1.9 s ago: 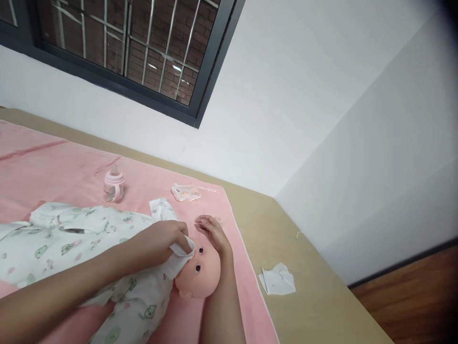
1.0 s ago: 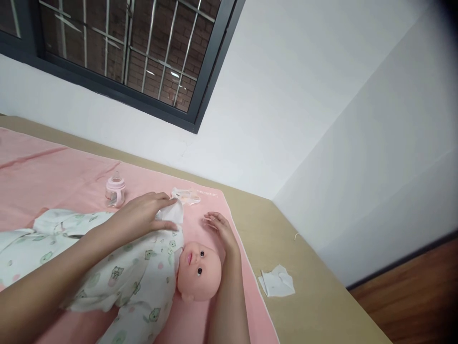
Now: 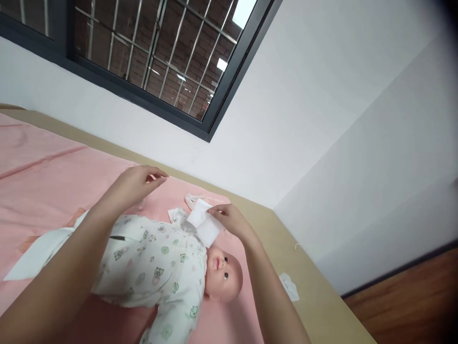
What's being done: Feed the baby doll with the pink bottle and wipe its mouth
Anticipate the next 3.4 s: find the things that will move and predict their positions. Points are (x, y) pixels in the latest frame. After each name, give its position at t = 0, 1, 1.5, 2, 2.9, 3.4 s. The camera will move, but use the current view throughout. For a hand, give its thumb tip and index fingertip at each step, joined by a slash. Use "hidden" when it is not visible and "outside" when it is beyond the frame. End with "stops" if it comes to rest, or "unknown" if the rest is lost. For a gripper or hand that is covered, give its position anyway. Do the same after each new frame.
white tissue: (205, 222) (197, 199) stops
pink baby bottle: (141, 195) (141, 195) (141, 195) (141, 195) (145, 195) (159, 187)
clear bottle cap: (227, 230) (227, 230) (227, 230) (227, 230) (234, 235) (240, 212)
left hand: (166, 179)/(166, 180) (133, 169)/(134, 170) (140, 177)/(136, 175) (141, 197)/(140, 177) (143, 203)/(149, 186) (164, 194)/(164, 175)
right hand: (213, 213)/(206, 215) (206, 206)/(202, 197) (210, 209)/(211, 195) (228, 227)/(227, 218) (229, 232)/(235, 228) (239, 216)/(243, 205)

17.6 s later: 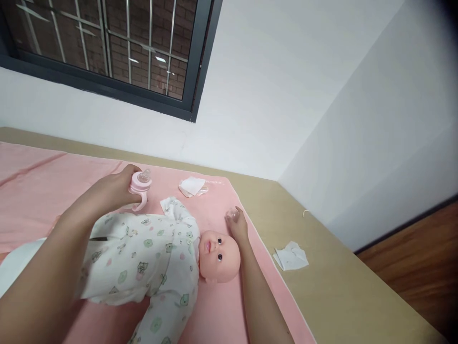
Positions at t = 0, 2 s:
pink baby bottle: (140, 188) (127, 194)
left hand: (139, 189)/(139, 177) (116, 189)/(105, 178)

